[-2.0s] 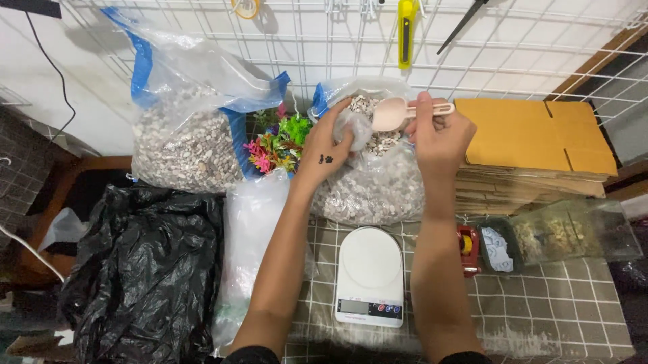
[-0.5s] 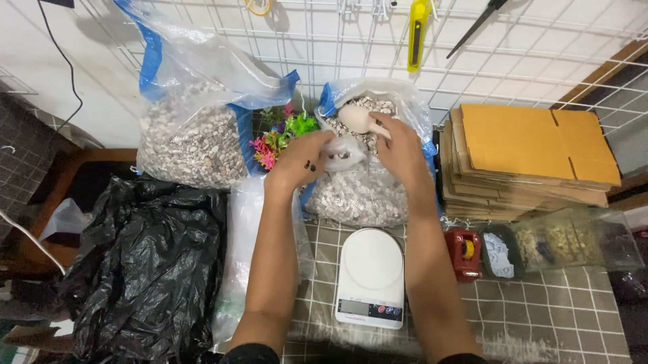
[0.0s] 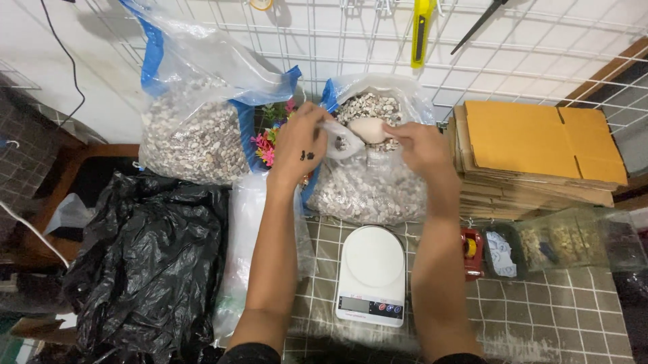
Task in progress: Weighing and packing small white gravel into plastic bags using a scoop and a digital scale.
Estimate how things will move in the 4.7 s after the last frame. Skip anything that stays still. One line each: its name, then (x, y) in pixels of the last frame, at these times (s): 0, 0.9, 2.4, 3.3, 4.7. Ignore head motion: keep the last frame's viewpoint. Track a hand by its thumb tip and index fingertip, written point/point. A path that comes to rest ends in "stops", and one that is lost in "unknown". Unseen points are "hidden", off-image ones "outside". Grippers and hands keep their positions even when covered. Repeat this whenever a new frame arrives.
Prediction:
pale pink plastic scoop: (378, 131) (414, 132) (420, 133) (390, 132) (384, 120)
small clear plastic bag: (341, 144) (351, 138) (349, 129) (350, 130) (355, 133)
left hand: (318, 127)/(332, 126) (336, 136)/(344, 131) (337, 133)/(348, 116) (339, 135)/(350, 115) (360, 135)/(356, 106)
right hand: (406, 137)/(382, 129) (424, 137)/(425, 133) (429, 131)/(430, 122) (389, 134)/(394, 128) (394, 119)/(401, 108)

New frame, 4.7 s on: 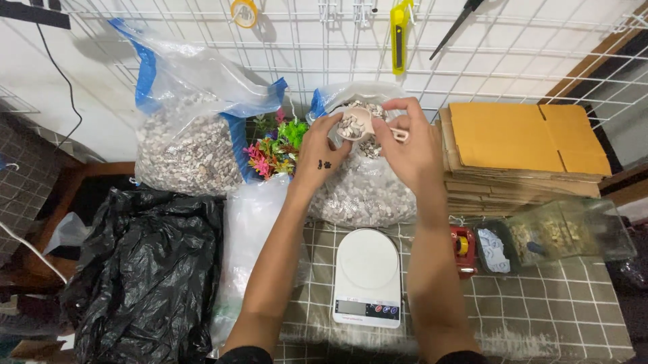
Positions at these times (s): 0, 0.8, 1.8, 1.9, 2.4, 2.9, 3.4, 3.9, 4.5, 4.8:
pale pink plastic scoop: (367, 125) (352, 127) (386, 132) (387, 131) (382, 135) (398, 119) (375, 115) (383, 113) (383, 128) (383, 132)
left hand: (347, 141)/(342, 114) (344, 143)/(337, 113) (340, 129)/(337, 120) (338, 130)/(337, 121) (330, 134)/(339, 115) (334, 129)/(340, 113) (337, 130)/(342, 109) (334, 132)/(335, 106) (329, 134)/(340, 126) (337, 135)/(338, 127)
right hand: (375, 123)/(382, 112) (346, 126)/(354, 130) (391, 121)/(393, 130) (391, 122)/(393, 133) (393, 123)/(388, 129) (422, 108)/(412, 118) (389, 104)/(384, 115) (396, 108)/(389, 109) (397, 116)/(391, 128) (397, 117)/(391, 131)

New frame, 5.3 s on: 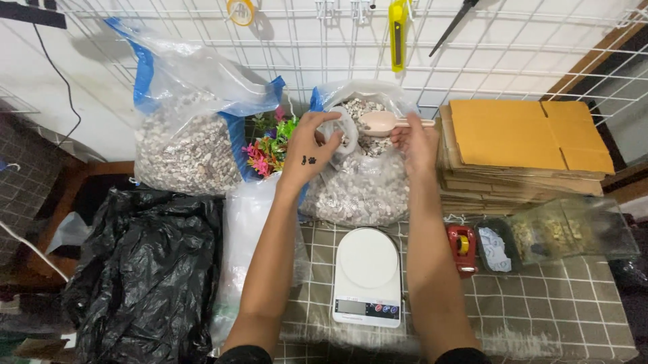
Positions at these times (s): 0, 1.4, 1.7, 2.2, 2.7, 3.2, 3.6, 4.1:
pale pink plastic scoop: (388, 123) (399, 132) (381, 132) (383, 131) (400, 109) (373, 119) (394, 118) (382, 132)
left hand: (337, 132)/(339, 116) (329, 144)/(339, 130) (330, 137)/(336, 117) (332, 135)/(337, 111) (325, 127)/(335, 110) (329, 126)/(338, 109) (338, 125)/(330, 109) (330, 133)/(339, 126)
right hand: (413, 111)/(397, 128) (408, 119)/(409, 130) (381, 121)/(384, 137) (399, 118)/(390, 137) (427, 98)/(415, 109) (387, 110)/(382, 111) (400, 107)/(400, 112) (392, 115)/(389, 130)

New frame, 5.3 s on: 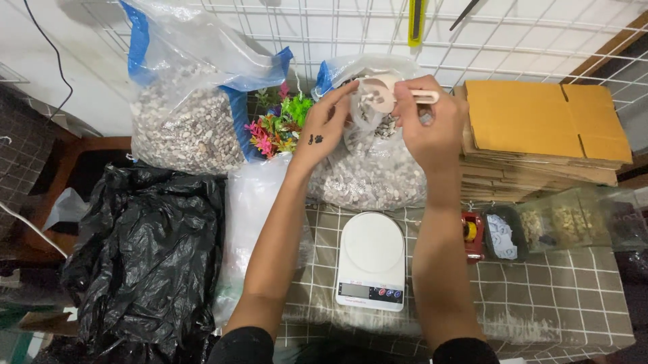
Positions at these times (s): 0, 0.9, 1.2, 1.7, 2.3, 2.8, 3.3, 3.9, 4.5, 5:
pale pink plastic scoop: (388, 93) (394, 109) (393, 108) (408, 106) (376, 110) (426, 100) (388, 102) (387, 98) (400, 84) (394, 140)
small clear plastic bag: (362, 119) (355, 119) (351, 123) (347, 111) (347, 121) (367, 110) (360, 123) (359, 118) (355, 114) (350, 127)
left hand: (344, 101)/(359, 83) (346, 107)/(340, 107) (336, 104)/(333, 110) (341, 93)/(335, 109) (334, 111)/(348, 104) (368, 121)/(373, 82) (357, 116)/(367, 79) (356, 111)/(363, 74) (347, 103)/(352, 69) (330, 106)/(350, 86)
right hand: (397, 87)/(395, 93) (402, 117)/(409, 116) (402, 124)/(404, 120) (412, 120)/(411, 107) (384, 116)/(380, 107) (443, 99)/(440, 114) (395, 97)/(401, 96) (394, 86)/(392, 94) (415, 84)/(412, 87) (402, 121)/(415, 122)

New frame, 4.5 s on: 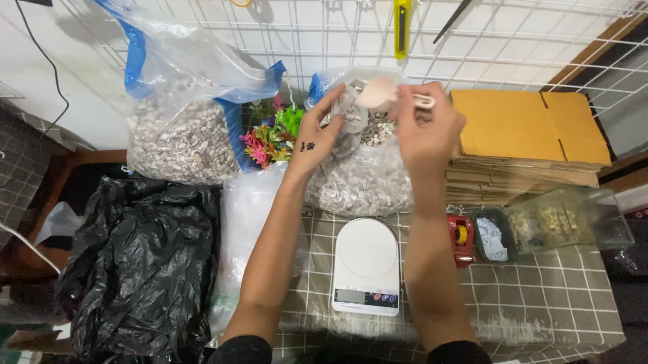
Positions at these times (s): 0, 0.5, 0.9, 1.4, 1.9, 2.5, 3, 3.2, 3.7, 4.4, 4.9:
pale pink plastic scoop: (388, 94) (379, 135) (384, 152) (392, 176) stops
small clear plastic bag: (347, 123) (343, 135) (334, 193) (430, 178) (439, 189) (426, 196) (439, 186) (418, 205) (412, 212) (408, 217) (428, 216)
left hand: (339, 113)/(343, 80) (323, 115)/(342, 96) (327, 159)/(351, 153) (349, 238)/(347, 218) (398, 308)/(392, 249) (390, 285)/(374, 237) (357, 225)/(362, 221) (349, 229)/(357, 224) (390, 275)/(377, 245) (384, 260)/(377, 236) (363, 247)/(363, 232)
right hand: (403, 93)/(400, 96) (392, 129)/(405, 130) (344, 222)/(350, 166) (407, 194)/(410, 183) (431, 194)/(442, 181) (424, 202)/(429, 192) (439, 191)/(444, 182) (415, 204)/(422, 194) (409, 213)/(412, 213) (407, 219)/(411, 227) (429, 220)/(431, 208)

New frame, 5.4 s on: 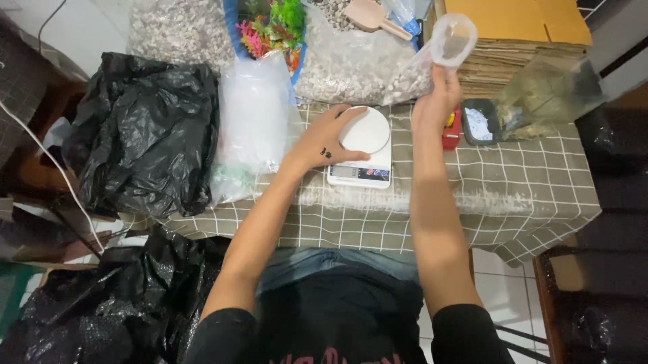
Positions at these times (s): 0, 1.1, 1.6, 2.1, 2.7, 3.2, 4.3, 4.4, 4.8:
pale pink plastic scoop: (373, 17) (373, 17) (373, 17) (373, 17) (373, 17) (373, 7) (436, 19) (440, 23) (445, 64)
small clear plastic bag: (430, 61) (435, 69) (435, 71) (378, 90) (374, 101) stops
left hand: (368, 158)/(366, 110) (338, 102)/(341, 90) (371, 176)/(376, 155) (357, 96)/(364, 76) (328, 57)/(346, 47) (333, 58)/(346, 51) (340, 78)/(343, 54) (337, 79)/(342, 52) (342, 78)/(351, 53)
right hand: (436, 64)/(439, 55) (444, 70)/(449, 58) (445, 70)/(451, 60) (383, 88)/(387, 88) (444, 59)/(438, 48) (398, 23)/(395, 11) (461, 51)/(457, 44) (467, 55)/(464, 48) (490, 72)/(472, 66)

